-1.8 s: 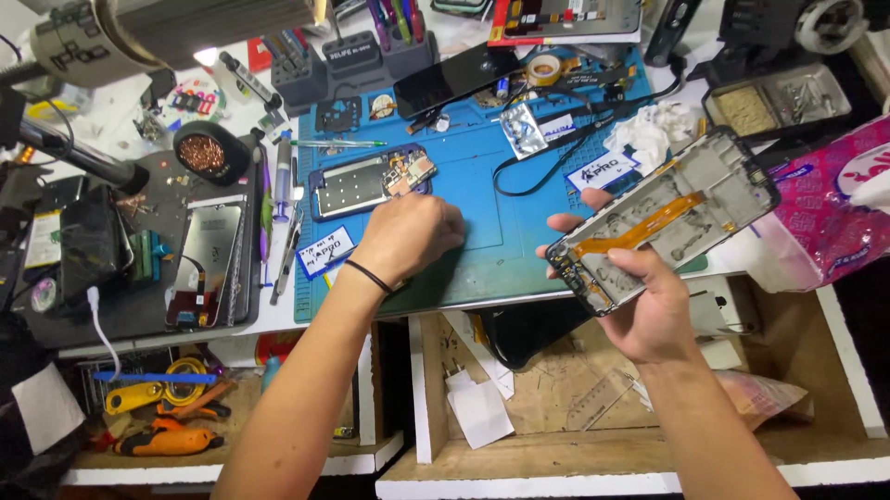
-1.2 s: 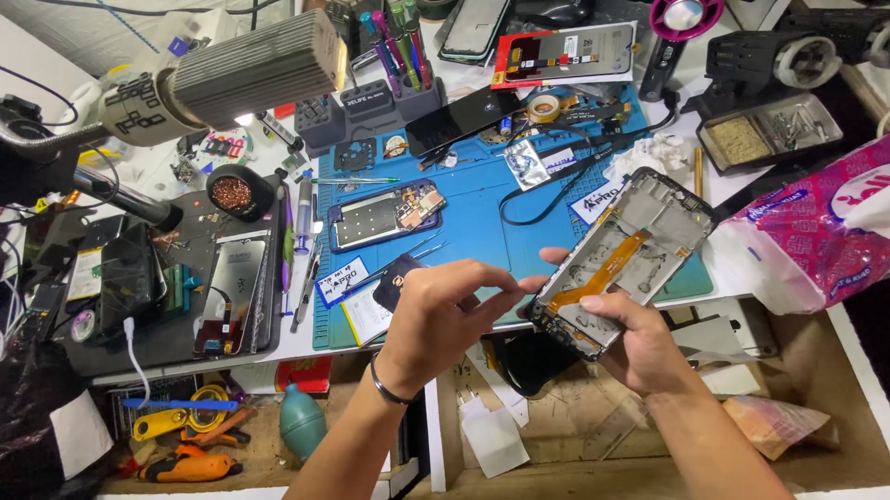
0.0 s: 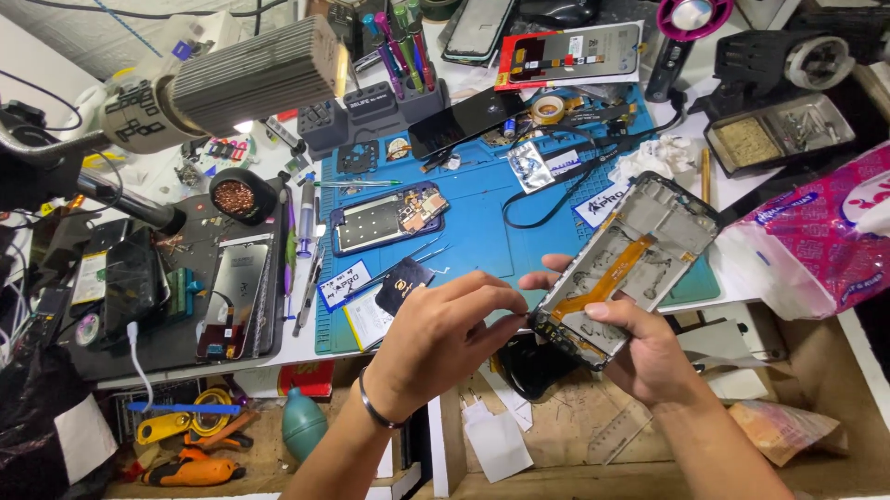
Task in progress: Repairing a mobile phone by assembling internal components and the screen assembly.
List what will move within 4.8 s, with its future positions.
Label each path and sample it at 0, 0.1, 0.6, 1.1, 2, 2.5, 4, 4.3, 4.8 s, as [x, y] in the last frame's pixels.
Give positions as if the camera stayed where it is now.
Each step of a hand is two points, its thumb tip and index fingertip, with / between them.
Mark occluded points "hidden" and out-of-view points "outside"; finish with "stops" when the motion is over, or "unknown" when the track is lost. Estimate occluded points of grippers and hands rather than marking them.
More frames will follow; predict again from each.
phone screen frame with orange flex cable: [626, 269] [628, 268] [624, 269] [623, 268] [634, 258] [612, 270] [604, 275] stops
left hand: [521, 319]/[520, 310] [529, 323]/[528, 314] [468, 309]/[483, 309] [524, 327]/[521, 323] [481, 300]/[478, 295] [534, 338]/[535, 296] [470, 308]/[468, 300] [476, 304]/[472, 304] [469, 298]/[462, 296]
right hand: [592, 309]/[550, 265] [593, 309]/[549, 264] [589, 310]/[548, 266] [585, 309]/[545, 264] [597, 289]/[564, 240] [581, 302]/[545, 257] [575, 331]/[547, 250] stops

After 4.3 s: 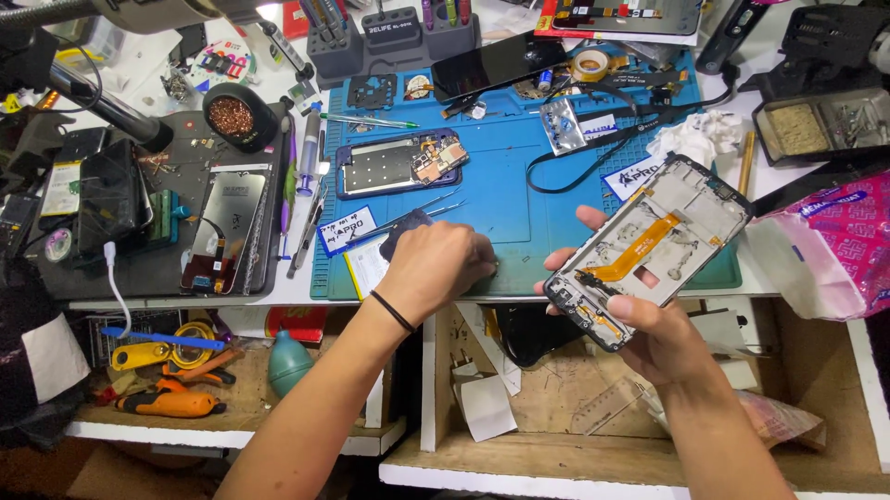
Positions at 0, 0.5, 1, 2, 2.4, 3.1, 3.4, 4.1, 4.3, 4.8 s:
phone screen frame with orange flex cable: [649, 249] [651, 251] [646, 251] [651, 250] [779, 228] [801, 226] [800, 220] [783, 221] [764, 222] [681, 242]
tiny round silver component: hidden [491, 255] [510, 287] [533, 282] [488, 264] [482, 265] [482, 265] [482, 265] [482, 265] hidden
small black speaker module: hidden hidden hidden hidden [637, 245] [602, 255] [585, 259] [578, 252] stops
left hand: [489, 267]/[484, 266] [487, 259]/[478, 256] [514, 292]/[508, 289] [536, 283]/[528, 281] [482, 270]/[470, 267] [630, 242]/[628, 247] [559, 263]/[565, 267] [467, 264]/[468, 251] [464, 269]/[464, 264] [476, 261]/[464, 266]
right hand: [611, 304]/[585, 216] [616, 303]/[584, 216] [606, 310]/[577, 221] [616, 308]/[582, 218] [744, 287]/[768, 161] [769, 279]/[752, 165] [758, 279]/[736, 168] [747, 280]/[722, 169] [730, 278]/[707, 174] [635, 299]/[610, 209]

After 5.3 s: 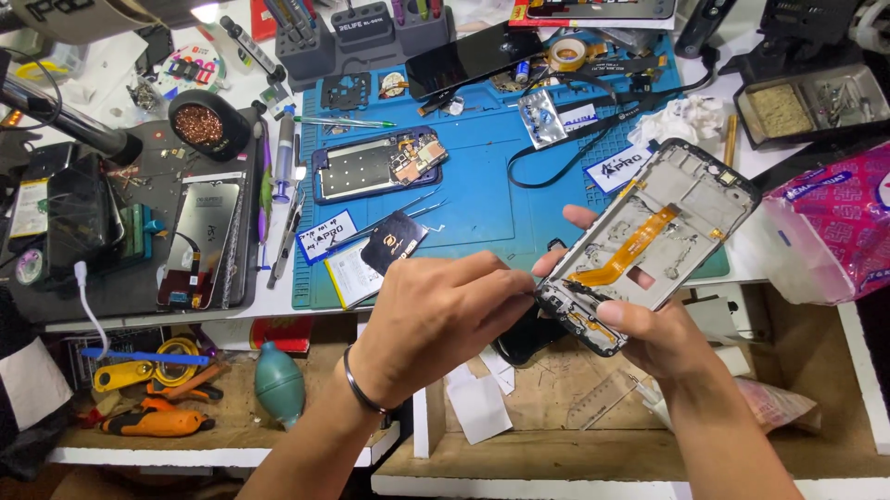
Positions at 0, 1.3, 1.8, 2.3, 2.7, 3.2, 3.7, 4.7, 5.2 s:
left hand: [529, 291]/[524, 287] [531, 304]/[534, 277] [543, 304]/[531, 282] [525, 309]/[530, 285] [535, 312]/[541, 297] [532, 316]/[541, 288] [548, 310]/[542, 272] [552, 298]/[553, 297] [519, 298]/[499, 279]
right hand: [604, 308]/[573, 214] [599, 315]/[563, 223] [604, 314]/[561, 227] [599, 313]/[561, 227] [594, 316]/[562, 225] [595, 309]/[560, 227] [609, 294]/[569, 222] [625, 289]/[563, 225] [596, 299]/[579, 216]

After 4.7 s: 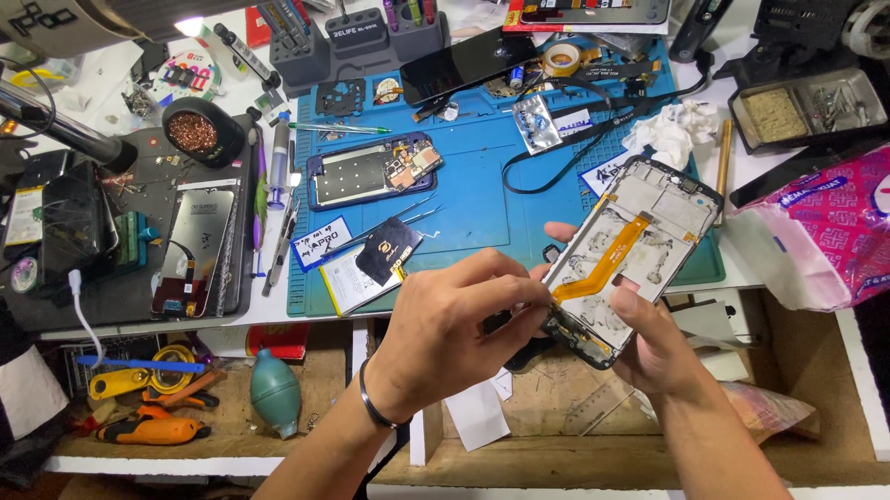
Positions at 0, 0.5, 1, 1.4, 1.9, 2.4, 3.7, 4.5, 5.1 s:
phone screen frame with orange flex cable: [629, 260] [649, 255] [657, 259] [656, 263] [656, 271] [645, 289] [612, 275] [639, 242] [605, 252]
left hand: [543, 306]/[544, 305] [511, 305]/[492, 285] [545, 301]/[530, 307] [540, 303]/[524, 306] [544, 293]/[522, 309] [533, 294]/[514, 303] [531, 307]/[517, 319] [538, 314]/[515, 326] [522, 328]/[507, 289]
right hand: [616, 297]/[555, 231] [588, 307]/[572, 222] [580, 306]/[587, 226] [573, 307]/[586, 233] [570, 309]/[586, 242] [555, 338]/[577, 249] [596, 316]/[557, 243] [568, 315]/[566, 242] [590, 305]/[540, 245]

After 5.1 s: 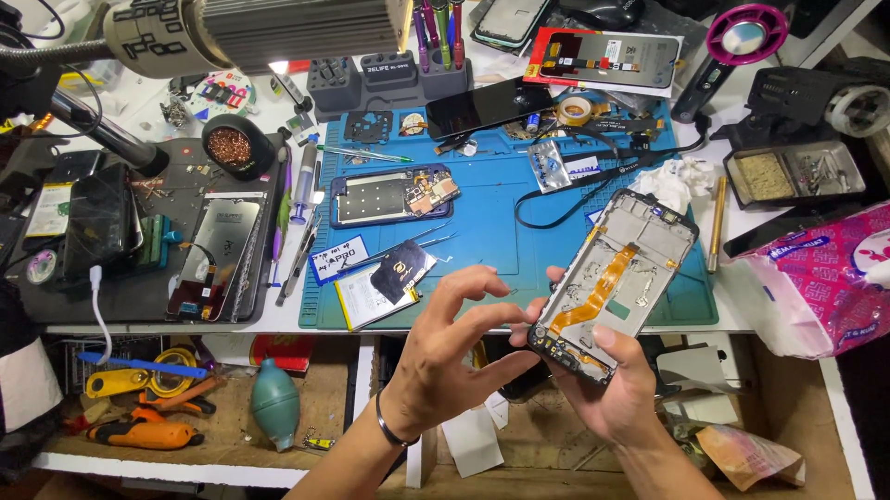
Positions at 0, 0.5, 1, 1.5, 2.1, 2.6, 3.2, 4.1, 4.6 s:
phone screen frame with orange flex cable: [613, 286] [593, 288] [594, 288] [581, 292] [592, 289] [612, 285] [617, 285] stops
left hand: [534, 351]/[525, 313] [535, 359]/[525, 341] [532, 356]/[525, 339] [530, 353]/[527, 326] [526, 342]/[514, 295] [526, 343]/[521, 325] [530, 339]/[531, 321] [531, 338]/[529, 326] [531, 324]/[531, 317]
right hand: [599, 333]/[553, 276] [596, 339]/[539, 283] [559, 362]/[532, 281] [561, 358]/[530, 302] [570, 351]/[536, 282] [566, 348]/[549, 274] stops

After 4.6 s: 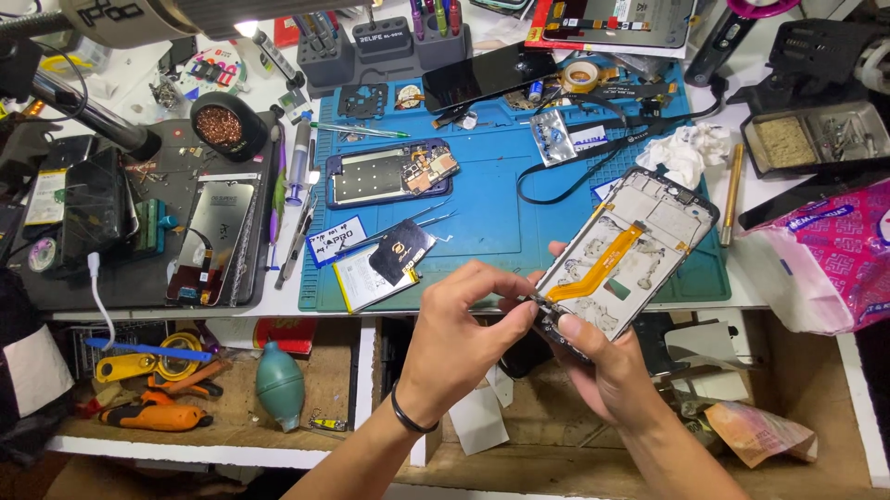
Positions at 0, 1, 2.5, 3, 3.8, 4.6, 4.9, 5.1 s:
left hand: [532, 304]/[531, 297] [470, 368]/[474, 376] [533, 314]/[533, 301] [532, 304]/[531, 276] [532, 310]/[533, 277] [536, 306]/[532, 273] [519, 310]/[519, 274] [461, 275]/[468, 253]
right hand: [565, 322]/[558, 248] [575, 320]/[564, 249] [571, 326]/[563, 251] [573, 327]/[560, 251] [570, 328]/[557, 251] [572, 327]/[558, 251] [580, 328]/[566, 253] [629, 338]/[567, 250]

